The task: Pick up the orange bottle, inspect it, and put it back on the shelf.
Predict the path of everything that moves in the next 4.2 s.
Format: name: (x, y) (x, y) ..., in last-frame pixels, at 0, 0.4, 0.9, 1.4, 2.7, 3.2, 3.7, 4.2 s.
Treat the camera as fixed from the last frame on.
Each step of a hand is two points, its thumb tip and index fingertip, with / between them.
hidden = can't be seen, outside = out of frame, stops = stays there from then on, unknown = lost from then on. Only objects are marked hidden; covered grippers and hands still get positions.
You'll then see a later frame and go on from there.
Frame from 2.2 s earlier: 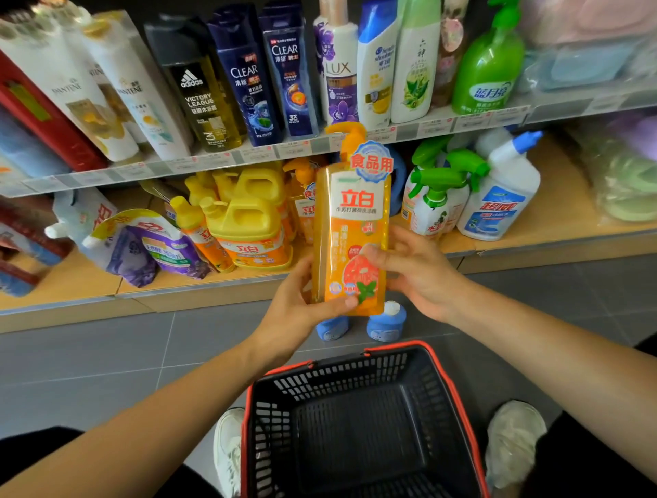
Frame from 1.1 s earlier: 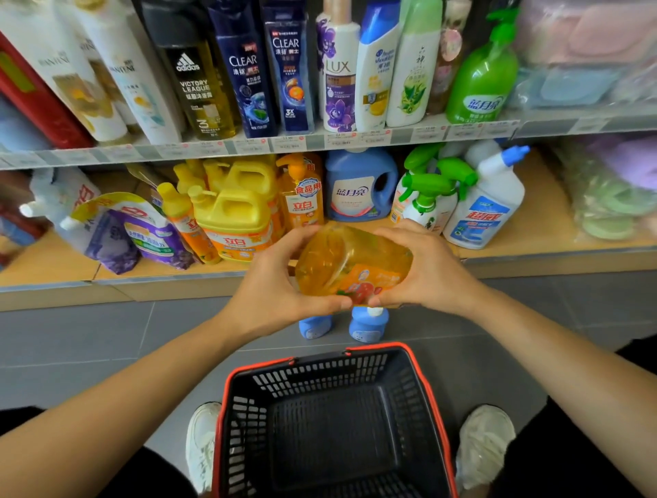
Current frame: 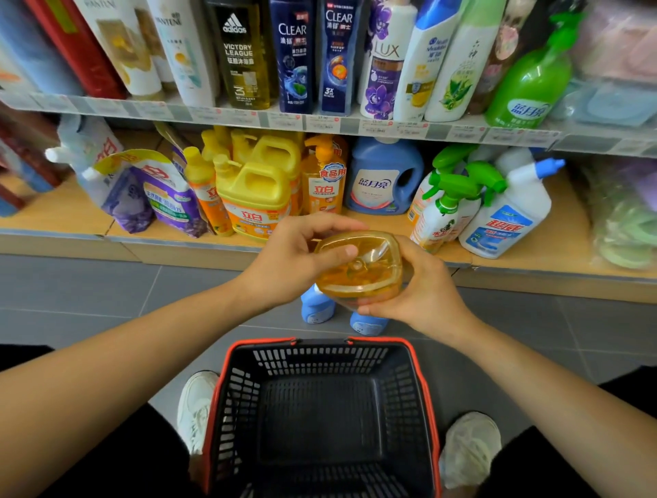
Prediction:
orange dish soap pump bottle: (358, 270) (375, 265) (370, 268) (378, 230) (243, 278) (285, 304) stops
orange dish soap pump bottle: (324, 182) (324, 182) (324, 182) (324, 182) (324, 182) (322, 183) (330, 202) (356, 252)
left hand: (353, 250)/(362, 225) (360, 273)/(380, 245) (342, 258)/(338, 205) (355, 307)/(359, 292) (267, 238)/(264, 220) (277, 291)/(275, 272) (291, 228)/(287, 219) (343, 259)/(338, 229)
right hand: (355, 308)/(368, 241) (360, 291)/(377, 234) (367, 275)/(380, 231) (382, 223)/(393, 202) (338, 212)/(344, 195) (322, 194)/(340, 161) (323, 213)/(338, 180) (360, 288)/(364, 225)

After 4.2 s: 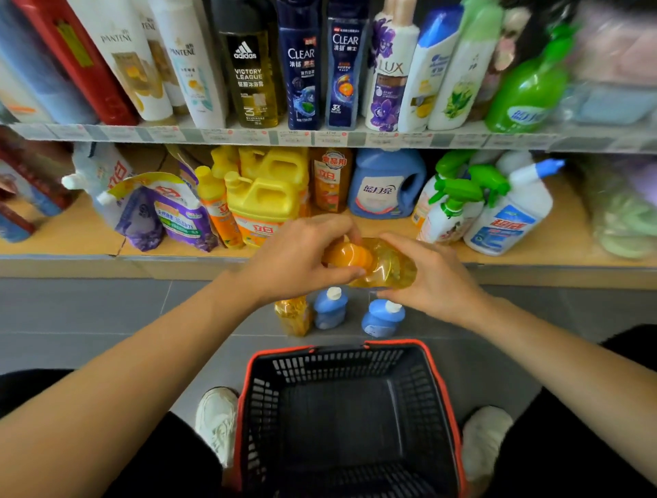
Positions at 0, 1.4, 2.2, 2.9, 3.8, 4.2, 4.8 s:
orange dish soap pump bottle: (377, 264) (399, 330) (388, 341) (389, 356) (390, 313) (399, 282) (396, 299)
left hand: (364, 271)/(357, 242) (401, 284)/(379, 271) (392, 273)/(371, 271) (374, 259)/(388, 229) (359, 287)/(361, 272) (382, 326)/(370, 296) (383, 326)/(367, 264)
right hand: (379, 297)/(379, 235) (386, 339)/(382, 262) (379, 346)/(373, 275) (411, 323)/(383, 282) (405, 286)/(403, 247) (435, 251)/(423, 229) (394, 328)/(403, 247)

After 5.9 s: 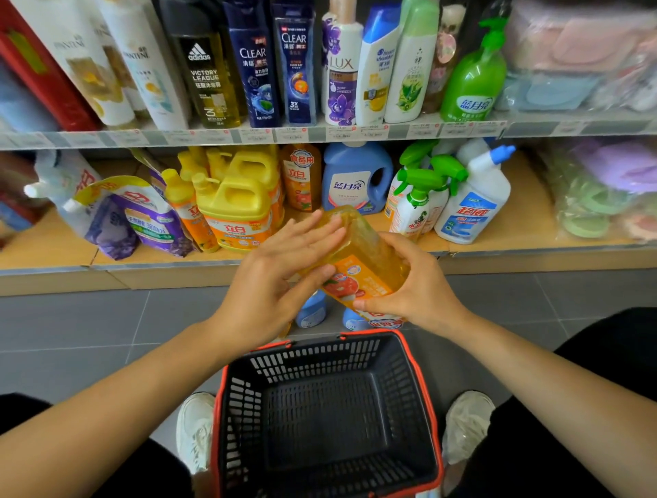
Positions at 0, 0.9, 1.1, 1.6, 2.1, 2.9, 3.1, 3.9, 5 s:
orange dish soap pump bottle: (359, 267) (345, 270) (346, 272) (338, 279) (330, 283) (379, 228) (383, 212) (332, 202) (311, 255)
white spray bottle with green trigger: (413, 208) (413, 208) (413, 208) (413, 208) (413, 208) (413, 208) (413, 208) (413, 208) (402, 182)
left hand: (331, 268)/(338, 226) (326, 263)/(320, 228) (325, 262)/(326, 215) (333, 261)/(332, 215) (311, 244)/(307, 225) (346, 307)/(346, 312) (322, 271)/(319, 275) (336, 218)/(319, 201) (307, 269)/(302, 254)
right hand: (352, 304)/(365, 240) (354, 298)/(358, 241) (350, 297)/(356, 239) (351, 298)/(354, 241) (353, 294)/(349, 256) (383, 220)/(375, 216) (385, 216)/(377, 217) (349, 270)/(353, 268) (397, 216)/(428, 210)

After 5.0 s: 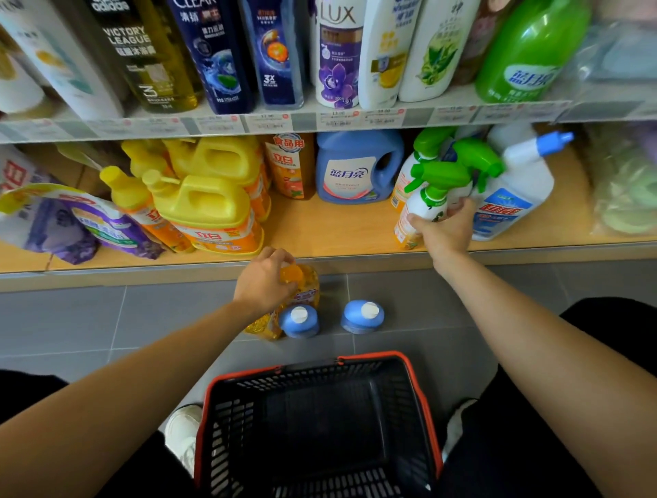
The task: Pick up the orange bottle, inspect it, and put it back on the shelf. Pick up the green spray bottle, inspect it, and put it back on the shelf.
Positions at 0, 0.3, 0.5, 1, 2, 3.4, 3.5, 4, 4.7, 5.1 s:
orange dish soap pump bottle: (300, 285) (300, 314) stops
white spray bottle with green trigger: (423, 209) (411, 215) (379, 232) outside outside outside outside outside outside hidden
left hand: (297, 281)/(292, 262) (334, 272)/(332, 246) (348, 276)/(330, 227) (369, 357)/(351, 299) (411, 359)/(379, 303) (329, 347)/(326, 281) (326, 345)/(322, 279) (326, 352)/(326, 287) (319, 341)/(323, 273) (321, 354)/(327, 284)
right hand: (407, 215)/(445, 207) (399, 221)/(416, 207) (381, 214)/(389, 207) (388, 234)/(373, 235) (399, 214)/(378, 228) (393, 257)/(398, 220) (402, 263)/(405, 231) (414, 248)/(390, 257) (403, 276)/(397, 261) (423, 273)/(408, 279)

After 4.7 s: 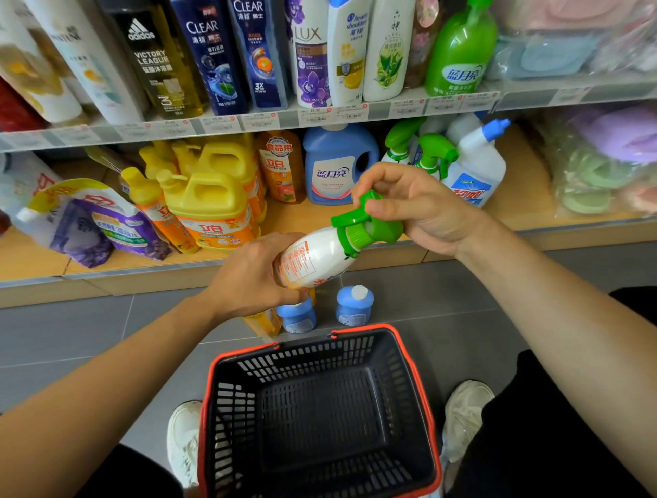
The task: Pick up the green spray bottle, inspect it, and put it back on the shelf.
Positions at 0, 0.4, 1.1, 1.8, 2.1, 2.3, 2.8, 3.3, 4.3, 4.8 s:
white spray bottle with green trigger: (316, 258) (317, 265) (326, 263) (316, 216) (329, 201) (319, 227) (310, 256) (326, 264) (302, 251) (297, 215)
left hand: (308, 294)/(309, 236) (309, 301)/(313, 244) (321, 301)/(321, 269) (285, 229)/(304, 213) (292, 223)/(297, 208) (295, 221)/(300, 202) (308, 271)/(316, 216) (336, 298)/(332, 233) (307, 249)/(290, 202) (256, 200)/(246, 173)
right hand: (366, 210)/(360, 198) (380, 203)/(366, 204) (386, 164)/(372, 160) (339, 214)/(331, 188) (333, 239)/(336, 190) (335, 230)/(325, 214) (338, 259)/(322, 253) (338, 238)/(328, 253) (354, 245)/(352, 228) (352, 267)/(350, 247)

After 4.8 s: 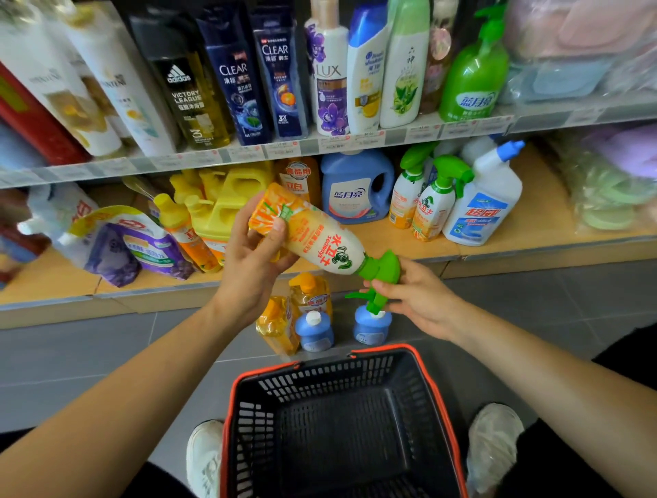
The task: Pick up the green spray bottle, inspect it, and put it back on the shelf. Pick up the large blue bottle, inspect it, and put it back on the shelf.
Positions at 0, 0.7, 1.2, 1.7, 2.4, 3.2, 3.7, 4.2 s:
white spray bottle with green trigger: (318, 237) (387, 265) (375, 292) (374, 291) (374, 291) (374, 291) hidden hidden
large blue laundry detergent bottle: (357, 187) (357, 187) (357, 187) (345, 180) (333, 194) (320, 222) (345, 308) (382, 377)
left hand: (282, 225)/(271, 199) (315, 302)/(318, 278) (307, 306)/(315, 282) (312, 307)/(315, 284) (316, 309)/(318, 280) (275, 210)/(252, 190) (309, 223)/(286, 189) (320, 260)/(292, 227)
right hand: (372, 287)/(370, 268) (389, 250)/(380, 224) (381, 290)/(374, 275) (347, 218)/(359, 186) (342, 212)/(348, 219) (339, 231)/(361, 226) (358, 259)/(390, 265) (357, 320)/(387, 316)

